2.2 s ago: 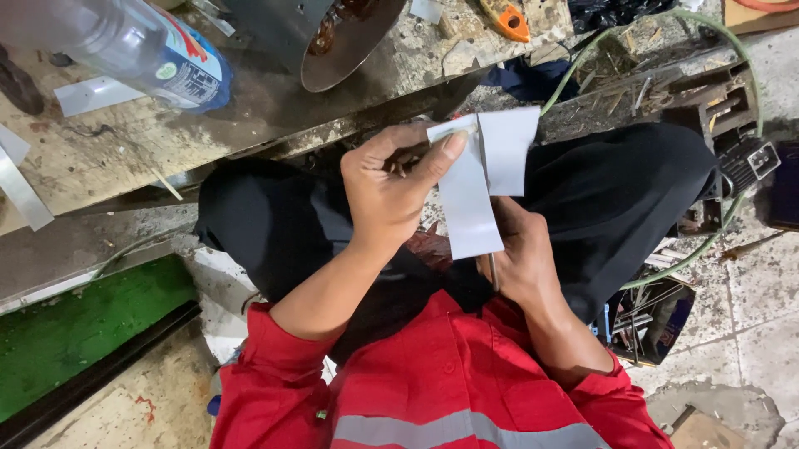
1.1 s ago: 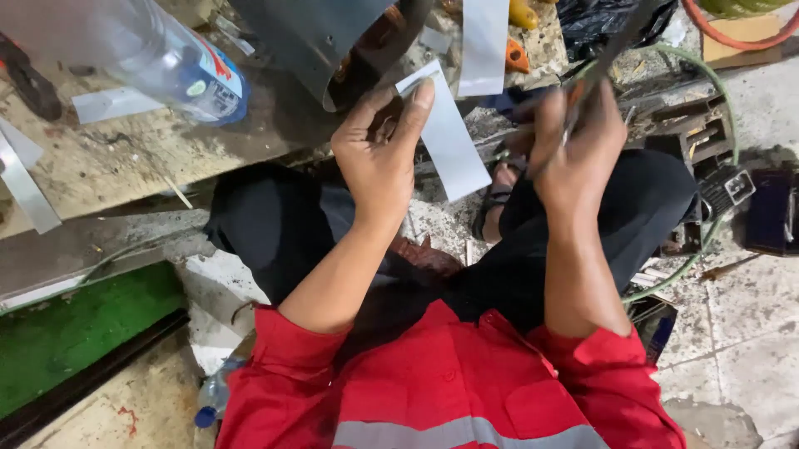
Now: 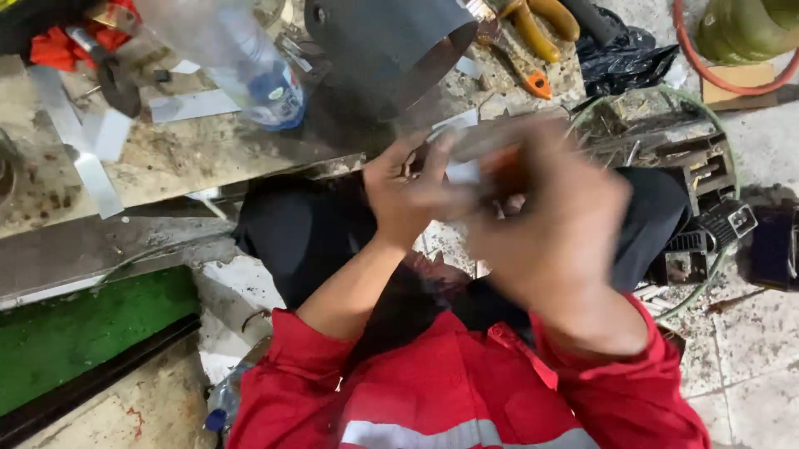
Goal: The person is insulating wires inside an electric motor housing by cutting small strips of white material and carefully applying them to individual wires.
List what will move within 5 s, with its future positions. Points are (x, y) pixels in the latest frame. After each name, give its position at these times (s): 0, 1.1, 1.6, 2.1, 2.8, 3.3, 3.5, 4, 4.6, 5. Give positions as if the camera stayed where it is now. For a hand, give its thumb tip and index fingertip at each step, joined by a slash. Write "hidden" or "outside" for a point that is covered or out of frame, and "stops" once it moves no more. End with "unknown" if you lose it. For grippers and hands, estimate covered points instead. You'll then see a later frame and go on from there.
scissors with orange-trimmed handles: (497, 162) (652, 43) (601, 85) (589, 63) (497, 180) (492, 181) (488, 178) (479, 169) (482, 192) (489, 182)
white insulation strip: (459, 143) (580, 42) (494, 141) (433, 122) (448, 128) (442, 129) (437, 126) (430, 131) (424, 125) (439, 130)
left hand: (448, 145)/(442, 129) (544, 111)/(529, 65) (524, 143)/(517, 120) (466, 119)/(461, 104) (487, 118)/(474, 112) (480, 117)/(468, 112) (473, 116)/(461, 110) (469, 119)/(457, 115) (459, 118)/(450, 112) (478, 122)/(464, 118)
right hand: (417, 202)/(465, 155) (575, 55)/(615, 60) (544, 107)/(566, 100) (550, 81)/(577, 75) (494, 191)/(494, 206) (488, 190)/(491, 208) (484, 193)/(491, 212) (471, 179)/(485, 205) (477, 204)/(483, 211) (485, 192)/(487, 208)

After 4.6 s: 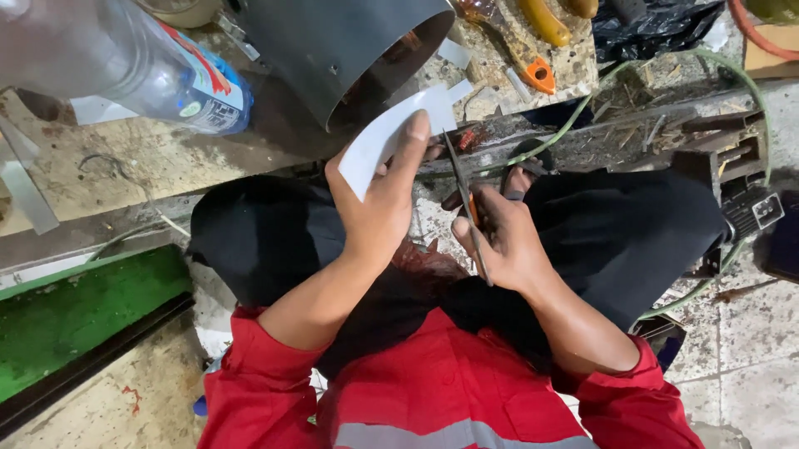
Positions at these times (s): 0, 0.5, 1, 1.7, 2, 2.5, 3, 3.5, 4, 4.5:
scissors with orange-trimmed handles: (467, 200) (473, 190) (474, 188) (461, 174) (469, 195) (471, 190) (466, 183) (468, 185) (467, 196) (470, 188)
white insulation strip: (390, 133) (409, 138) (407, 139) (388, 136) (394, 131) (408, 135) (400, 134) (380, 125) (406, 119) (417, 124)
left hand: (430, 128)/(423, 116) (455, 132)/(440, 121) (450, 129)/(432, 115) (430, 123)/(423, 108) (430, 130)/(419, 109) (454, 130)/(435, 114) (450, 126)/(436, 112) (413, 126)/(422, 117) (436, 132)/(428, 117) (450, 127)/(434, 111)
right hand: (459, 215)/(468, 219) (467, 203)/(471, 218) (468, 201)/(471, 217) (456, 188)/(468, 214) (468, 209)/(468, 217) (467, 203)/(466, 213) (460, 198)/(472, 220) (459, 198)/(464, 213) (463, 210)/(465, 212) (463, 202)/(462, 211)

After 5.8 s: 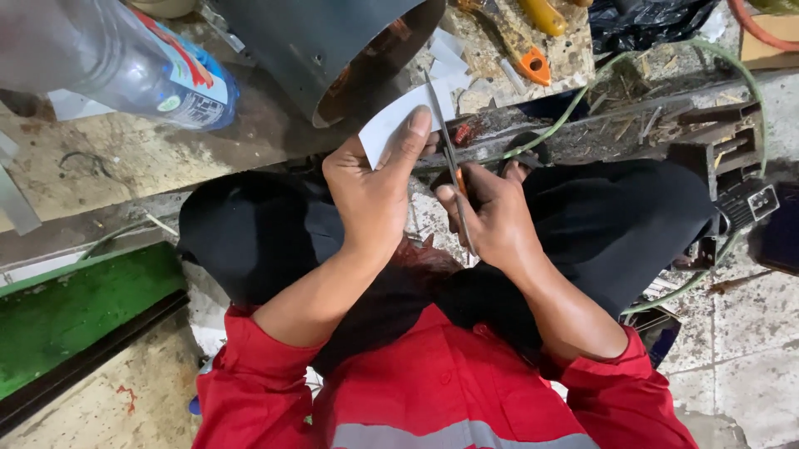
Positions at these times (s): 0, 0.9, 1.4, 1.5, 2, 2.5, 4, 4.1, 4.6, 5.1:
scissors with orange-trimmed handles: (453, 170) (459, 184) (458, 179) (457, 177) (460, 173) (463, 186) (466, 181) (462, 189) (458, 185) (457, 178)
white insulation strip: (397, 118) (410, 120) (408, 119) (406, 117) (385, 114) (419, 115) (402, 107) (405, 103) (425, 112) (422, 104)
left hand: (432, 122)/(418, 111) (444, 122)/(425, 110) (446, 116)/(426, 106) (443, 116)/(426, 109) (408, 122)/(423, 120) (436, 129)/(426, 112) (414, 124)/(411, 107) (415, 125)/(406, 107) (443, 125)/(425, 113) (441, 119)/(424, 107)
right hand: (447, 179)/(456, 206) (453, 200)/(451, 205) (452, 194)/(456, 208) (451, 195)/(460, 212) (453, 189)/(459, 208) (458, 198)/(462, 212) (457, 202)/(459, 209) (456, 208)/(460, 207) (454, 200)/(455, 204) (449, 195)/(461, 212)

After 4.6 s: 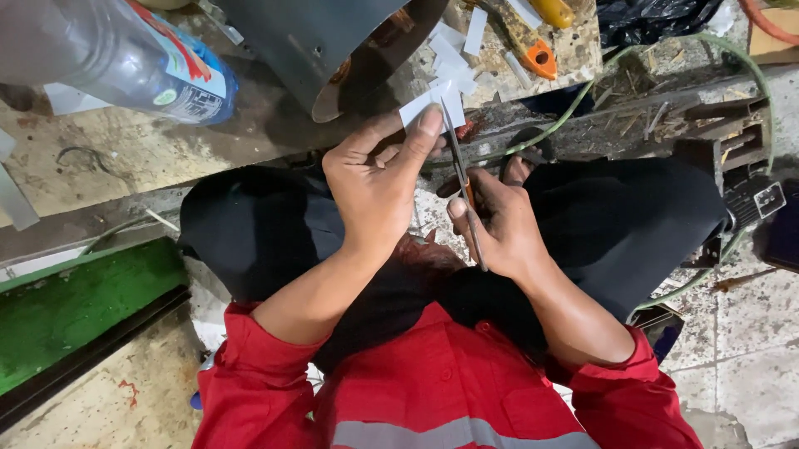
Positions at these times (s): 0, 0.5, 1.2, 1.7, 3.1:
white insulation strip: (429, 107) (426, 99) (427, 97) (446, 105) (438, 95)
left hand: (447, 121)/(429, 108) (446, 114)/(428, 102) (423, 116)/(417, 99) (446, 118)/(430, 103) (436, 113)/(425, 95)

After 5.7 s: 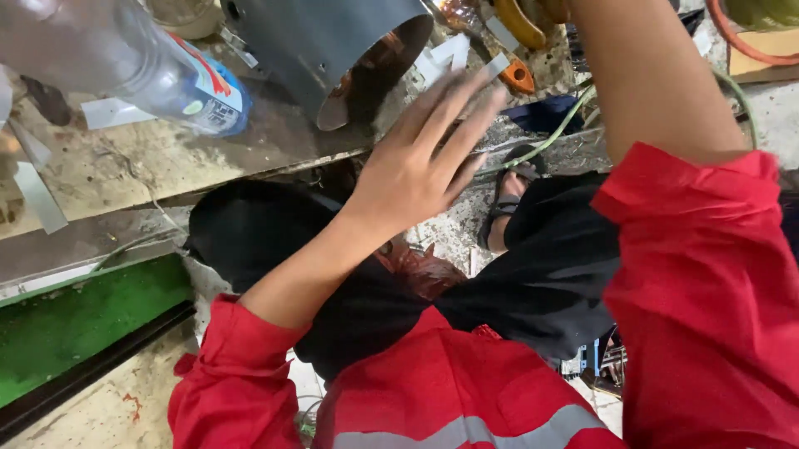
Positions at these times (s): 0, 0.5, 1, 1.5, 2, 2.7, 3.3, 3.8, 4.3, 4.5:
paintbrush with orange handle: (487, 45) (485, 48) hidden hidden hidden hidden hidden hidden outside outside
bunch of small white insulation pieces: (446, 59) (442, 63) (453, 78) (457, 97) (459, 107) (459, 91) (458, 96) (450, 135) (444, 168) (428, 194)
left hand: (485, 145)/(494, 101) (477, 163)/(453, 87) (485, 152)/(449, 74) (474, 153)/(451, 89) (484, 146)/(470, 96) (501, 144)/(467, 73) (442, 185)/(468, 176) (427, 129)/(467, 119) (434, 134)/(462, 133) (428, 163)/(429, 192)

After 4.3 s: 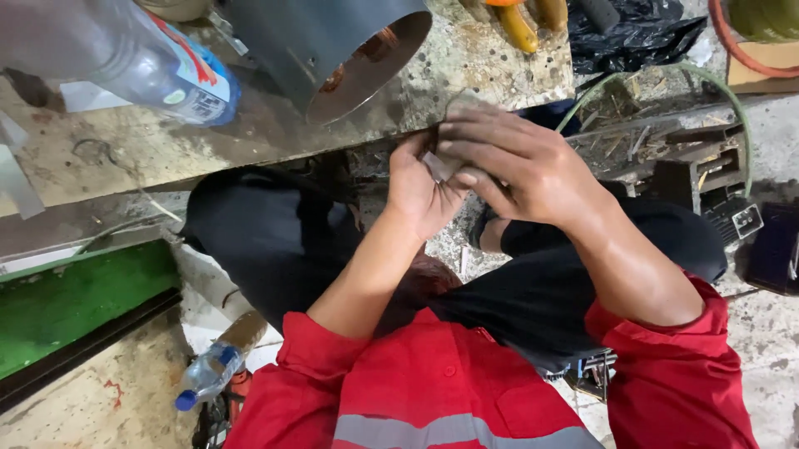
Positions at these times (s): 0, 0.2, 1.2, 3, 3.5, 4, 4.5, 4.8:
clear plastic bottle with blue cap: (122, 56) (122, 56) (122, 56) (453, 154) (450, 135) (458, 132) (485, 124) (503, 113)
bunch of small white insulation pieces: (439, 165) (422, 191) hidden (126, 82) stops
gray cylindrical motor housing: (330, 46) (330, 46) (330, 46) (330, 46) (330, 46) (326, 67) (318, 70) (337, 46)
left hand: (432, 129)/(459, 129) (423, 159)/(423, 189) (140, 68)/(108, 32) outside (244, 14)/outside (352, 119)/outside (352, 96)/outside (383, 76)/outside
right hand: (457, 174)/(444, 145) (485, 163)/(469, 142) (330, 263)/(340, 265) (474, 220)/(498, 133) (482, 213)/(494, 99) (511, 192)/(508, 75) (548, 188)/(548, 75) (588, 176)/(577, 68)

